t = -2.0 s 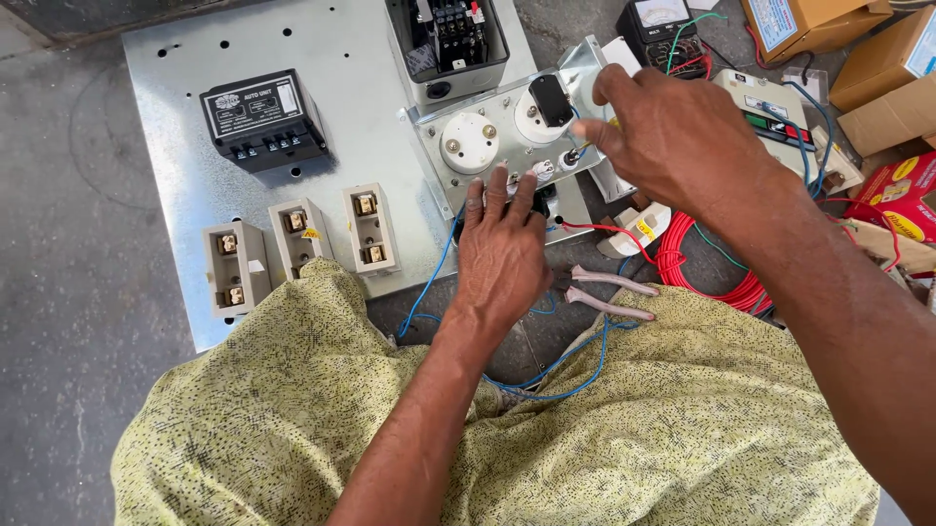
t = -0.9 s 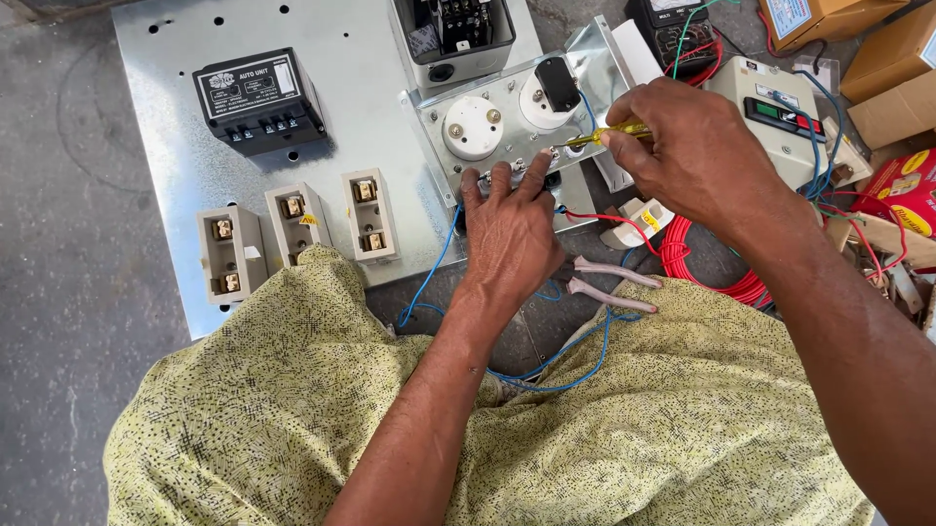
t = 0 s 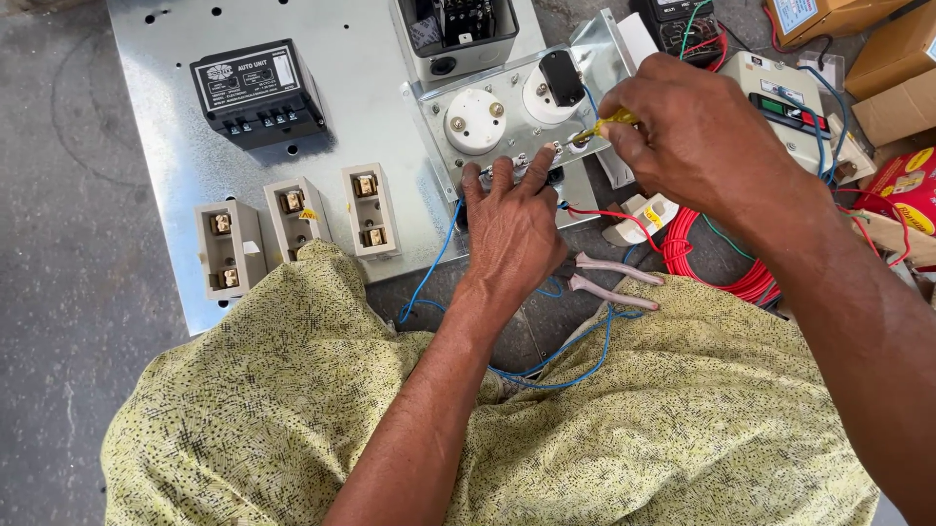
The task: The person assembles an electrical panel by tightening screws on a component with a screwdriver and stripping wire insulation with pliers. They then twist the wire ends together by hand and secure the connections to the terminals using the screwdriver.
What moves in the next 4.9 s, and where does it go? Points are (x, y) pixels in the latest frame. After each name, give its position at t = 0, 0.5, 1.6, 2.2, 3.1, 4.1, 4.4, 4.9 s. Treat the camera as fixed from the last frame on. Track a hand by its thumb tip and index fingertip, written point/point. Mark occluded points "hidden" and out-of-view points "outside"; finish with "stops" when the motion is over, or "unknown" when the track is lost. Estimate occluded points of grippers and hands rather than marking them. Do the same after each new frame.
yellow screwdriver: (605, 126) (605, 124) (593, 120) (583, 125) (580, 133) (569, 141) (588, 130) (569, 143)
right hand: (611, 134)/(612, 113) (606, 131)/(611, 107) (585, 130)/(594, 92) (587, 121)/(589, 85) (582, 124)/(595, 79) (579, 133)/(594, 77) (582, 137)/(583, 83) (583, 140)/(597, 94)

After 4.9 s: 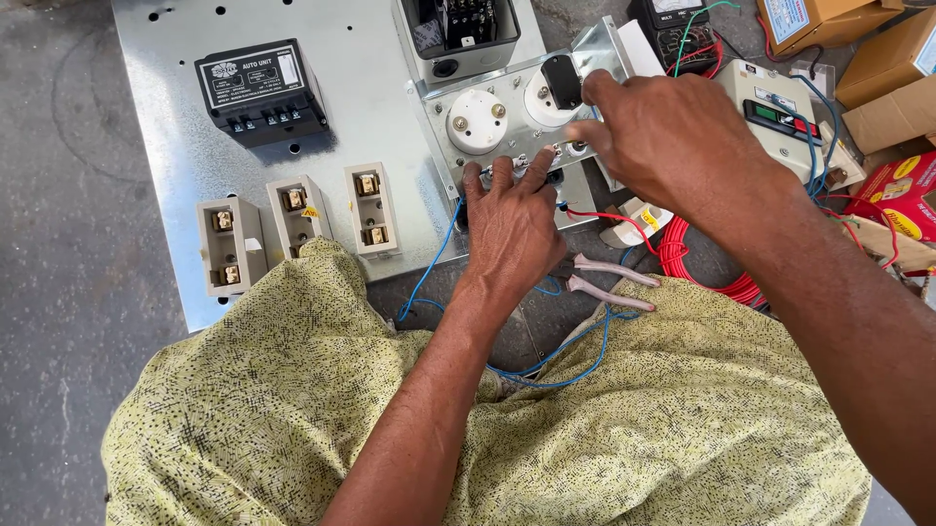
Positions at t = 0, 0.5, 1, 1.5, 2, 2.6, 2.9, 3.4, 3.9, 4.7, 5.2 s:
yellow screwdriver: (570, 142) (645, 148) (575, 129) (574, 129) (573, 128) (621, 111) (602, 169) (636, 151) (633, 117) (606, 126) (626, 120)
long blue wire: (529, 373) (529, 373) (529, 373) (529, 373) (529, 373) (509, 248) (530, 233) (527, 256) (532, 253) (536, 253) (524, 242)
left hand: (540, 229)/(541, 209) (547, 239)/(542, 207) (547, 224)/(546, 202) (546, 229)/(545, 203) (547, 228)/(545, 201) (533, 167)/(547, 159) (510, 150)/(519, 133) (536, 154)/(538, 147) (511, 168)/(512, 151) (508, 163)/(510, 152) (519, 115)/(517, 119)
right hand: (584, 138)/(598, 94) (611, 136)/(623, 122) (556, 144)/(569, 142) (558, 149)/(571, 146) (559, 146)/(573, 147) (584, 126)/(581, 126) (551, 180)/(545, 168) (582, 161)/(585, 160) (600, 128)/(598, 122) (597, 131)/(592, 123) (590, 141)/(583, 140)

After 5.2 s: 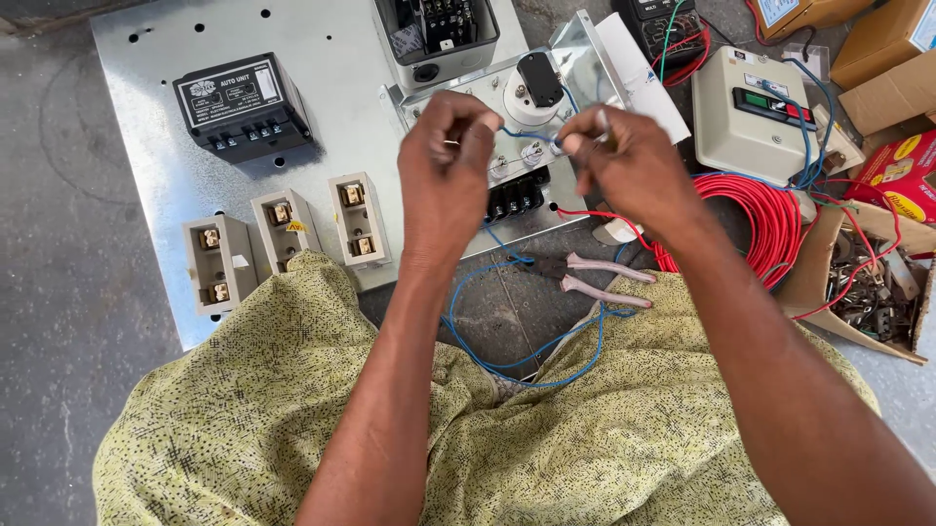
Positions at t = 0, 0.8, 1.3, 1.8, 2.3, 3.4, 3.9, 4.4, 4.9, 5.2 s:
yellow screwdriver: (603, 123) (592, 175) (588, 139) (572, 125) (552, 124) (546, 121) (502, 146) (503, 159) (512, 143) (514, 142)
long blue wire: (506, 251) (498, 256) (492, 378) stops
left hand: (492, 126)/(489, 129) (474, 183)/(480, 143) (478, 194)/(477, 168) (476, 192)/(478, 174) stops
right hand: (567, 146)/(562, 145) (594, 148)/(561, 144) (579, 154)/(595, 134) (571, 108)/(600, 69) (532, 114)/(556, 91) (520, 119)/(543, 91) (497, 152)/(499, 127) (508, 150)/(520, 109) (514, 155)/(515, 111) (516, 150)/(513, 115)

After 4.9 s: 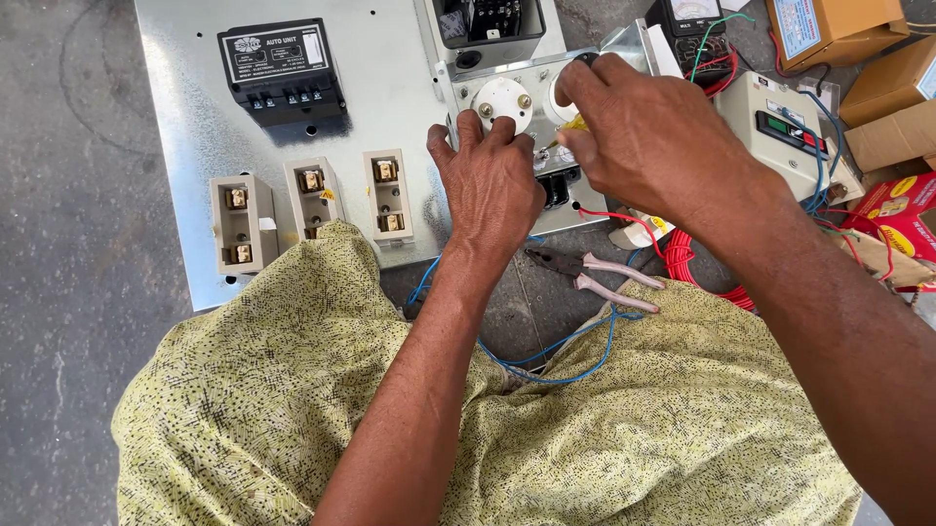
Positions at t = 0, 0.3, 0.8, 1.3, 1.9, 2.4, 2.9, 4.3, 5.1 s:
yellow screwdriver: (570, 127) (572, 126) (568, 133) (579, 128) (574, 124) (559, 143) (583, 124) (639, 128) (614, 178)
long blue wire: (512, 362) (512, 362) (512, 362) (512, 362) (512, 362) (512, 362) (512, 362) (520, 362) (564, 247)
left hand: (516, 176)/(521, 161) (515, 175)/(519, 160) (514, 176)/(519, 162) (514, 172)/(521, 157) (515, 173)/(520, 159) (512, 174)/(518, 162) (512, 172)/(518, 162) (538, 164)/(539, 141) (570, 157)/(571, 147)
right hand: (571, 139)/(579, 95) (574, 135)/(575, 99) (569, 138)/(566, 86) (560, 138)/(567, 73) (570, 127)/(569, 77) (557, 131)/(576, 74) (589, 126)/(570, 84) (594, 147)/(585, 136) (573, 183)/(572, 168)

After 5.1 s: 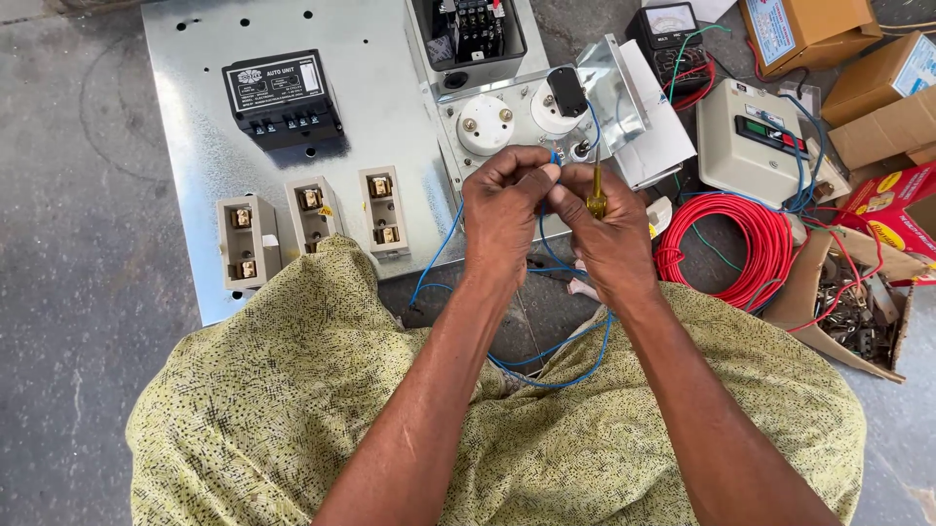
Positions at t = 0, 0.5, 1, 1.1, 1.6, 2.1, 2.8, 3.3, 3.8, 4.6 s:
yellow screwdriver: (597, 187) (595, 203) (574, 208) (577, 210) (613, 207) (621, 196) (636, 192) (640, 188) (582, 137) (575, 138)
long blue wire: (550, 254) (566, 261) (550, 277) (551, 278) (531, 274) (536, 276) (521, 276) (516, 279) (500, 268) (498, 270)
left hand: (552, 169)/(552, 159) (549, 180)/(553, 181) (563, 186)/(559, 193) (563, 191)/(556, 192) (559, 197)/(567, 201) (556, 186)/(563, 187) (550, 184)/(562, 178) (530, 171)/(539, 166) (518, 185)/(514, 164) (507, 194)/(519, 169)
right hand: (557, 193)/(557, 180) (566, 210)/(576, 185) (572, 209)/(563, 174) (576, 213)/(564, 184) (575, 215)/(576, 198) (576, 205)/(579, 195) (592, 202)/(596, 191) (593, 197)/(597, 187) (564, 153)/(568, 131) (553, 158)/(552, 139)

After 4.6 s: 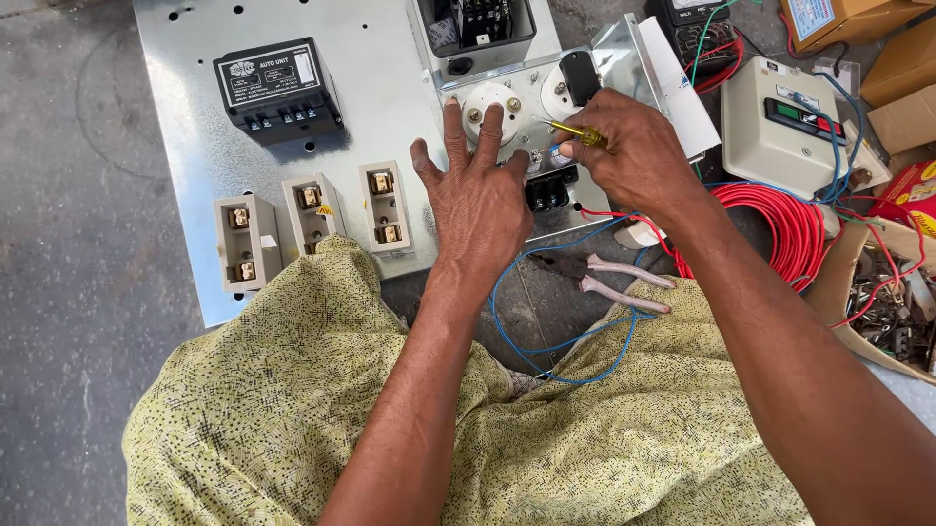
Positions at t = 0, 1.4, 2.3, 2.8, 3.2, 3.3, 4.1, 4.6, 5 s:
yellow screwdriver: (582, 133) (581, 131) (573, 140) (617, 126) (613, 148) (619, 130) (586, 107) (586, 109) (609, 117)
long blue wire: (503, 273) (505, 271) (505, 271) (505, 270) (566, 248) stops
left hand: (511, 193)/(523, 166) (510, 194)/(526, 165) (481, 161)/(452, 126) (491, 155)/(488, 114) (515, 194)/(521, 150) (518, 195)/(521, 158) (515, 189)/(518, 162) (519, 187)/(520, 159) (522, 195)/(517, 159)
right hand: (559, 155)/(558, 134) (561, 153)/(562, 141) (550, 159)/(552, 143) (600, 133)/(615, 125) (608, 151)/(612, 125) (618, 111)/(634, 82) (568, 100)/(594, 71) (566, 101)/(592, 73) (608, 76)/(614, 57)

